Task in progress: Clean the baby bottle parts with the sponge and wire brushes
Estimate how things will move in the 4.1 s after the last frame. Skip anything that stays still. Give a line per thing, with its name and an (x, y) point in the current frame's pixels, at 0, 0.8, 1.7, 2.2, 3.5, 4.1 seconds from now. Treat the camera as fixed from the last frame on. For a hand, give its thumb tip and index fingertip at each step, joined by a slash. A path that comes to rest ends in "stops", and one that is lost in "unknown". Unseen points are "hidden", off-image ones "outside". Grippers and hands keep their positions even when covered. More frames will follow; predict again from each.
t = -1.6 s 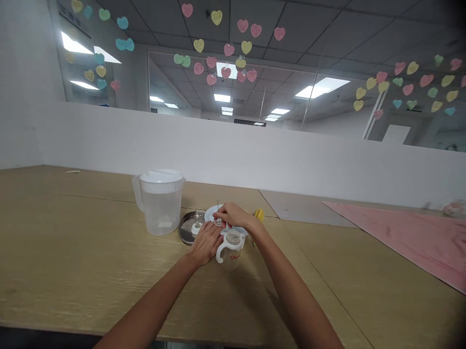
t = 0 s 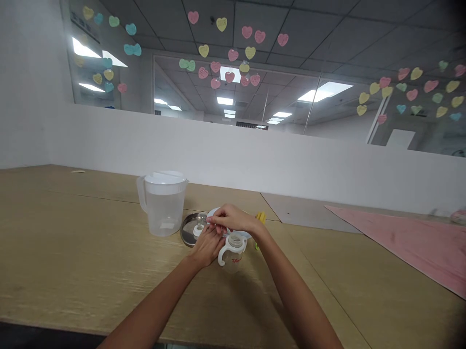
thin wire cleaning brush: hidden hidden hidden hidden (224, 208) (235, 186)
right hand: (207, 220)/(214, 232) (206, 225)/(209, 231) (224, 224)/(221, 222) (223, 230)/(222, 226) (224, 196)/(220, 200) (254, 174)/(249, 175)

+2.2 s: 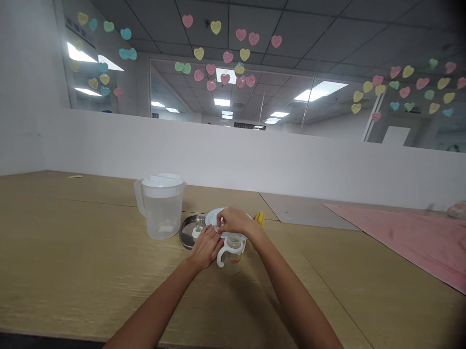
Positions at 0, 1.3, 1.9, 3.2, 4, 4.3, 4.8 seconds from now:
thin wire cleaning brush: hidden (221, 210) (231, 187) (238, 218) hidden hidden hidden
clear silicone bottle nipple: (220, 228) (221, 221) (222, 225) (223, 226) (226, 222) (220, 220) (229, 209)
right hand: (221, 231)/(220, 228) (221, 198)/(217, 202) (249, 175)/(245, 176) (252, 216)/(253, 220) (228, 230)/(226, 230) (223, 227)/(223, 228) (231, 213)/(230, 214)

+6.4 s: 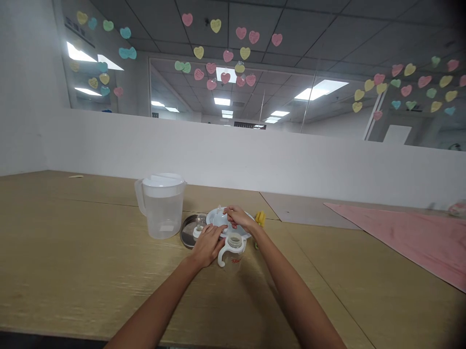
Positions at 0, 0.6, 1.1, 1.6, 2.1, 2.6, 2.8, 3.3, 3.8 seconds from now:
thin wire cleaning brush: hidden hidden hidden (238, 220) (231, 212) (233, 205) (233, 201) (235, 193) (227, 196)
clear silicone bottle nipple: (221, 211) (223, 221) (223, 222) (222, 227) stops
right hand: (225, 210)/(224, 215) (220, 216)/(222, 222) (234, 207)/(232, 210) (252, 218)/(250, 215) (242, 204)/(241, 204) (234, 222)/(230, 218) (233, 225)/(232, 228) (232, 199)/(228, 198) (228, 208)/(222, 209)

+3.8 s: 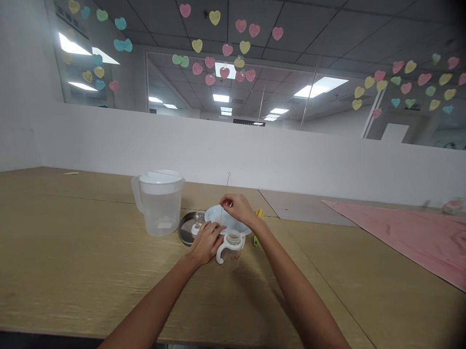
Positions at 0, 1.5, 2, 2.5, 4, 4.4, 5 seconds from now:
thin wire cleaning brush: (226, 193) (219, 199) (219, 208) hidden hidden hidden hidden
right hand: (227, 205)/(220, 206) (222, 213)/(215, 215) (221, 217)/(215, 218) (216, 200)/(209, 181) (212, 202)/(205, 197) (216, 197)/(212, 197) (218, 196)/(219, 197)

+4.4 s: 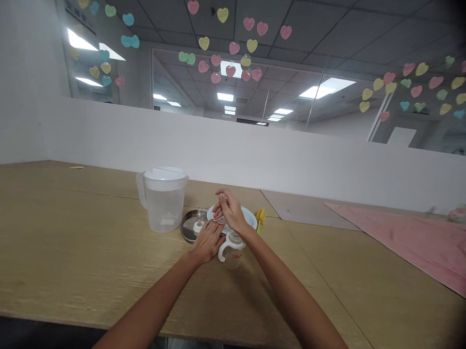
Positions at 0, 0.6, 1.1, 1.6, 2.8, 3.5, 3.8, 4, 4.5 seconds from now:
right hand: (220, 196)/(215, 195) (222, 195)/(222, 196) (219, 197)/(217, 194) (222, 191)/(219, 196) (215, 195)/(213, 205) (212, 200)/(212, 211) (212, 202)/(211, 212) (212, 205)/(211, 214) (212, 207)/(210, 216)

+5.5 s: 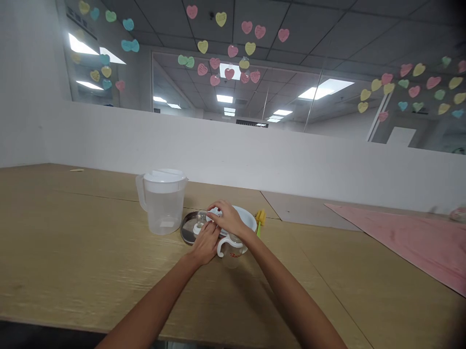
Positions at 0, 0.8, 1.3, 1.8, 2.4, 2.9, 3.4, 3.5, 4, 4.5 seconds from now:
right hand: (208, 213)/(208, 212) (209, 210)/(208, 210) (212, 217)/(213, 210) (211, 214)/(212, 209) (217, 217)/(212, 209) (218, 218)/(215, 214) (218, 216)/(217, 217) (220, 216)/(218, 218) (218, 217)/(217, 218) (214, 211)/(215, 209)

